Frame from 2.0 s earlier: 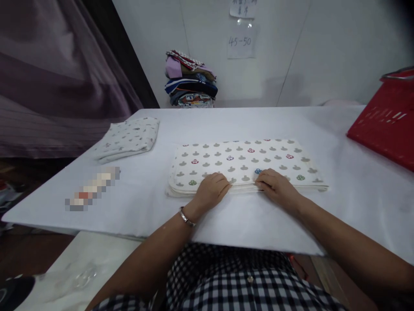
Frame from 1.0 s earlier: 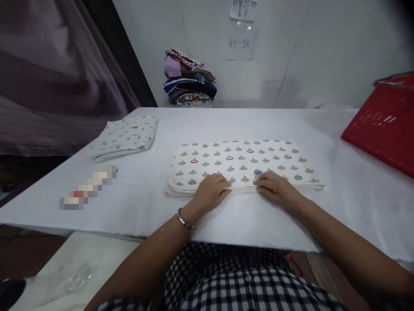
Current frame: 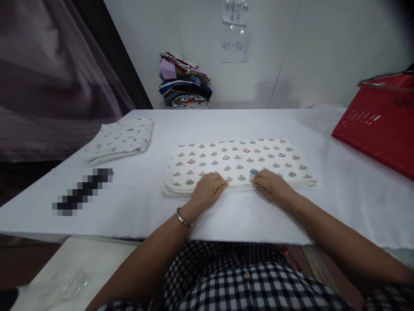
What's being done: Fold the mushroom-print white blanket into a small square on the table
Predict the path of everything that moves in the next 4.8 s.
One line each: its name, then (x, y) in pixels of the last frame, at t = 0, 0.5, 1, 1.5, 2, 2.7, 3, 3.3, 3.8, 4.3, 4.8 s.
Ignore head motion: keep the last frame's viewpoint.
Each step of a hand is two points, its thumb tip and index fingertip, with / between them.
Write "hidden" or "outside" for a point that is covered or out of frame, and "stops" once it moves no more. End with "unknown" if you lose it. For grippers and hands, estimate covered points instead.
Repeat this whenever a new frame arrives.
left hand: (227, 184)/(227, 188) (229, 189)/(227, 188) (228, 186)/(228, 186) (227, 186)/(228, 186) (227, 185)/(229, 186) (226, 186)/(228, 186) (227, 188)/(228, 189) (229, 191)/(228, 192) (217, 188)/(217, 192) (179, 179)/(180, 175) (192, 169)/(182, 161)
right hand: (257, 183)/(252, 187) (255, 186)/(250, 186) (257, 185)/(249, 184) (310, 182)/(301, 178) (311, 172)/(322, 185) (306, 174)/(317, 180) (307, 176)/(318, 184) (295, 174)/(293, 161) (249, 180)/(243, 167) (246, 178)/(241, 165) (233, 175)/(228, 162)

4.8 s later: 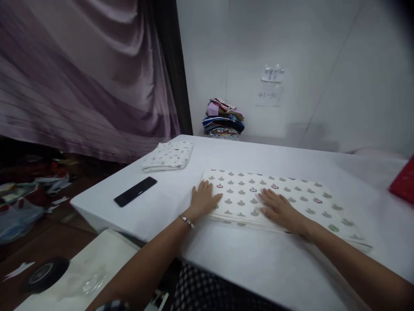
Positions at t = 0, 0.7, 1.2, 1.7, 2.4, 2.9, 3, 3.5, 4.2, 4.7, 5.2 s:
white mushroom-print blanket: (268, 198) (258, 200) (259, 200) (259, 199) (260, 195) (262, 195) (262, 195) (262, 195) (262, 195) (267, 199) (266, 198)
left hand: (221, 193)/(212, 183) (228, 180)/(219, 171) (228, 180)/(220, 171) (228, 180)/(220, 170) (228, 180)/(220, 171) (229, 180)/(221, 172) (229, 181)/(221, 172) (229, 180)/(221, 172) (224, 177)/(219, 171) (197, 192)/(195, 195) (195, 204)/(197, 211)
right hand: (261, 209)/(257, 194) (271, 180)/(272, 172) (300, 175)/(302, 172) (311, 180)/(315, 182) (312, 178)/(318, 174) (288, 185)/(289, 178) (288, 185)/(289, 178) (261, 188)/(263, 179) (255, 194)/(257, 184) stops

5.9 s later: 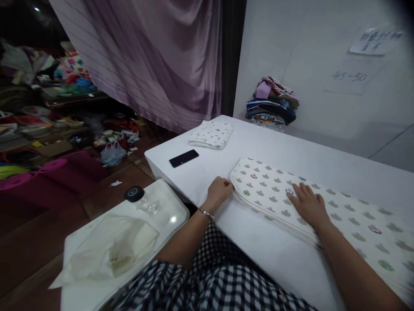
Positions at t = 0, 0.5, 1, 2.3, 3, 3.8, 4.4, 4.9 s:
white mushroom-print blanket: (305, 204) (305, 204) (305, 204) (304, 204) (302, 204) (297, 200) (293, 199) (293, 199)
left hand: (231, 184)/(230, 188) (228, 184)/(228, 187) (232, 181)/(233, 186) (231, 180)/(230, 186) (231, 181)/(228, 183) (236, 175)/(237, 167) (245, 182)/(247, 177) (246, 180)/(246, 173)
right hand: (291, 195)/(293, 186) (291, 195)/(293, 186) (291, 195)/(293, 186) (290, 195)/(292, 186) (290, 194)/(292, 185) (288, 190)/(291, 182) (338, 203)/(346, 195) (358, 213)/(366, 208)

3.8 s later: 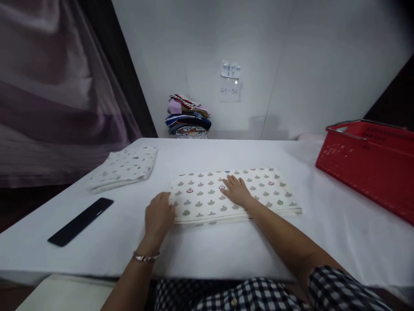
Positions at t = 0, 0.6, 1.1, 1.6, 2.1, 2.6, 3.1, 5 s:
white mushroom-print blanket: (230, 194) (228, 195) (228, 195) (228, 195) (228, 195) (231, 195) (231, 195) (255, 191)
left hand: (170, 204)/(169, 194) (184, 205)/(185, 198) (184, 202)/(183, 194) (189, 194)/(183, 184) (183, 190)/(175, 184) (176, 194)/(171, 198) (178, 192)/(175, 196) (276, 170)/(271, 170)
right hand: (222, 190)/(223, 181) (252, 180)/(254, 171) (263, 180)/(266, 174) (252, 177)/(254, 170) (228, 185)/(228, 177) (227, 185)/(227, 177) (224, 186)/(224, 179) unknown

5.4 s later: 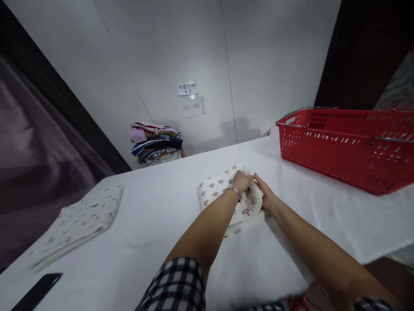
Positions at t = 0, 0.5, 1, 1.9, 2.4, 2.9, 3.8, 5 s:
white mushroom-print blanket: (232, 197) (237, 201) (238, 196) (235, 193) (236, 195) (234, 199) (234, 205) (242, 203)
left hand: (254, 178)/(249, 180) (230, 186)/(228, 183) (229, 221)/(221, 202) (216, 234)/(207, 211) (216, 232)/(209, 211) (215, 235)/(218, 214) (221, 190)/(215, 181) (222, 193)/(215, 184)
right hand: (254, 174)/(240, 185) (251, 186)/(247, 179) (251, 187)/(254, 177) (244, 173)/(244, 162) (249, 185)/(250, 175) unknown

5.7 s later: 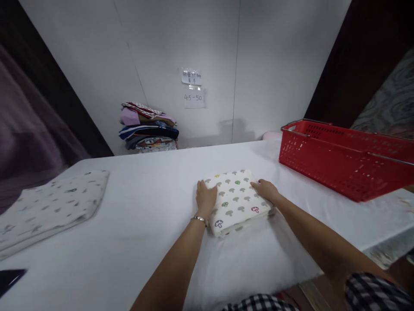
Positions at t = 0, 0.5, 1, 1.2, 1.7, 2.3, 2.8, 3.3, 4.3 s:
white mushroom-print blanket: (237, 199) (232, 198) (214, 202) (213, 201) (204, 192) (205, 195) (206, 204) (201, 211) (200, 209)
right hand: (252, 183)/(257, 184) (248, 188)/(249, 193) (241, 185)/(242, 190) (230, 182)/(231, 182) (223, 190)/(226, 191) (224, 192)/(227, 196) (226, 209)/(229, 200) (211, 231)/(210, 228) (213, 224)/(212, 228)

